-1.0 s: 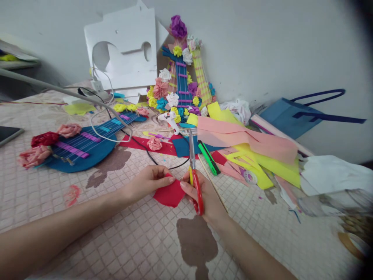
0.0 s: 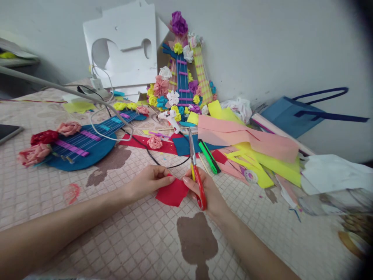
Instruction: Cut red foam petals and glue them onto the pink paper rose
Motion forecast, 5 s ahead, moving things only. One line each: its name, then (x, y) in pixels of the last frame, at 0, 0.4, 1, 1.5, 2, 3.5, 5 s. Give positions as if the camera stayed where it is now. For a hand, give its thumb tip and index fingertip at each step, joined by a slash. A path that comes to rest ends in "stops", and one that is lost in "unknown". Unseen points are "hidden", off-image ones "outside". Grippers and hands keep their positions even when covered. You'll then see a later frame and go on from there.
scissors with red and yellow handles: (195, 166) (191, 170) (190, 170) (194, 168) (195, 167) (190, 171) (187, 171)
red foam piece: (173, 191) (172, 193) (171, 196) (172, 189) (173, 184) (169, 190) (167, 189)
right hand: (183, 178)/(188, 178) (178, 186)/(186, 181) (178, 187)/(185, 182) (181, 181)/(188, 178) (181, 181)/(188, 178) (176, 187)/(185, 182) (173, 190)/(184, 183)

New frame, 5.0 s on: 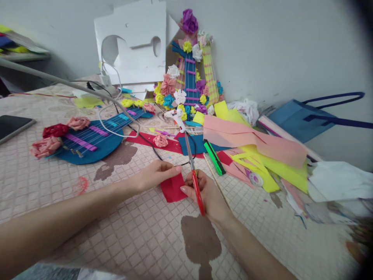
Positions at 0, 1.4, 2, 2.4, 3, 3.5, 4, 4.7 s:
scissors with red and yellow handles: (193, 170) (199, 167) (200, 165) (201, 164) (198, 167) (204, 166) (182, 188) (180, 187)
red foam piece: (173, 187) (177, 182) (177, 186) (176, 179) (176, 174) (170, 161) (160, 143) (159, 141)
left hand: (183, 172)/(177, 182) (186, 181)/(180, 174) (186, 186)/(182, 181) (183, 174)/(179, 178) (185, 176)/(182, 178) (176, 162)/(176, 162) (163, 145)/(162, 145) (162, 143)/(162, 143)
right hand: (179, 189)/(190, 183) (184, 180)/(192, 177) (185, 176)/(193, 173) (188, 175)/(193, 175) (183, 180)/(192, 177) (196, 175)/(192, 180) (198, 191)/(170, 215) (197, 189)/(168, 211)

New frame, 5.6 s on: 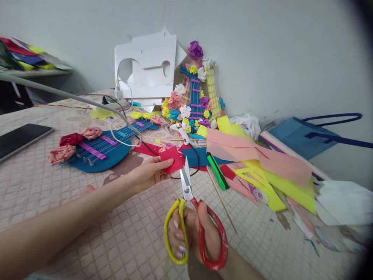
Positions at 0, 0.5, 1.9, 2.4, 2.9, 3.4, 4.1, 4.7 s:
scissors with red and yellow handles: (189, 198) (189, 198) (189, 197) (191, 195) (194, 194) (206, 178) (237, 163) (213, 168)
red foam piece: (172, 159) (171, 159) (174, 165) (176, 169) (176, 169) (181, 187) (179, 183) (181, 186)
left hand: (174, 162)/(174, 161) (173, 160)/(174, 159) (178, 167)/(178, 165) (180, 172)/(181, 169) (179, 171)/(181, 169) (185, 188)/(181, 191) (183, 182)/(177, 182) (186, 185)/(178, 187)
right hand: (206, 200)/(178, 225) (205, 200)/(178, 225) (205, 199)/(179, 225) (184, 205)/(169, 212) (208, 197)/(186, 222) (191, 192)/(195, 191) (227, 173)/(231, 171) (217, 182)/(217, 173)

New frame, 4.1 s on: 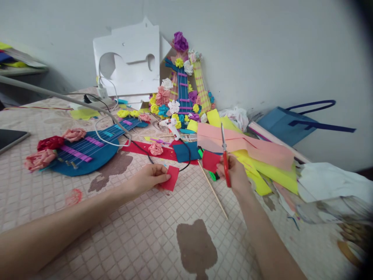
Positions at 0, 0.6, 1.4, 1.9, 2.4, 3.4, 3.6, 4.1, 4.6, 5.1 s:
scissors with red and yellow handles: (225, 154) (203, 161) (196, 167) stops
red foam piece: (170, 178) (171, 181) (174, 187) (179, 180) (181, 183) (177, 187) stops
left hand: (173, 177)/(168, 178) (175, 179)/(169, 182) (178, 185)/(170, 189) (176, 185)/(177, 170) (177, 190)/(178, 192) (178, 185)/(175, 180) (178, 186)/(175, 178) (180, 190)/(175, 187) (180, 189)/(174, 190) (182, 194)/(176, 197)
right hand: (216, 165)/(220, 162) (207, 174)/(208, 165) (198, 176)/(197, 175) (185, 185)/(183, 187) (185, 183)/(188, 171) (188, 178)/(181, 186) (179, 185)/(180, 190) stops

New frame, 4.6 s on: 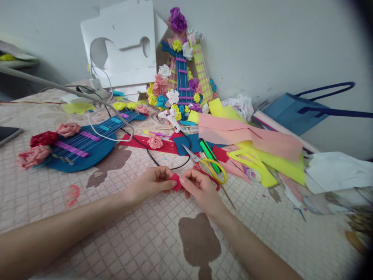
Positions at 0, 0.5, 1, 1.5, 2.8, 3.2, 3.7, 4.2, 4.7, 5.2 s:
scissors with red and yellow handles: (198, 160) (198, 160) (198, 160) (198, 160) (198, 160) (198, 160) (198, 160) (198, 160) (199, 160) (212, 158)
left hand: (180, 183)/(174, 184) (183, 188)/(177, 191) (184, 193)/(178, 194) (179, 176)/(174, 187) (182, 193)/(179, 192) (176, 187)/(175, 187) (178, 182)/(177, 178) (180, 190)/(175, 187) (178, 177)/(173, 182) (180, 184)/(174, 187)
right hand: (180, 178)/(182, 184) (181, 179)/(184, 185) (181, 179)/(184, 186) (183, 177)/(185, 184) (182, 178)/(185, 184) (179, 184)/(179, 188) (180, 183)/(184, 188) (178, 181)/(182, 187) (205, 174)/(208, 167) (191, 176)/(196, 173)

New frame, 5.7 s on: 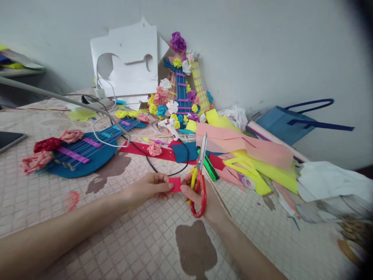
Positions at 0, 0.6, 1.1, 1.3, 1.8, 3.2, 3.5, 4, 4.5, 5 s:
scissors with red and yellow handles: (199, 170) (178, 188) (176, 190) (176, 189) (176, 188) (177, 187) (178, 187) (190, 169) (199, 161) (198, 162)
red foam piece: (174, 185) (163, 154) (161, 153) (161, 153) (162, 155) (164, 160) (164, 161) (165, 167) (169, 175) (174, 187)
left hand: (176, 185)/(170, 188) (157, 158)/(160, 159) (155, 156)/(159, 157) (156, 157)/(159, 157) (159, 159)/(159, 159) (164, 165)/(157, 167) (164, 165)/(157, 167) (166, 168)/(160, 171) (171, 177)/(164, 179) (176, 188)/(169, 191)
right hand: (182, 186)/(186, 182) (193, 188)/(169, 216) (191, 189)/(164, 217) (194, 189)/(166, 215) (193, 188)/(166, 215) (190, 188)/(170, 214) (190, 187)/(173, 213) (186, 184)/(193, 185) (205, 174)/(205, 165) (185, 182)/(182, 188)

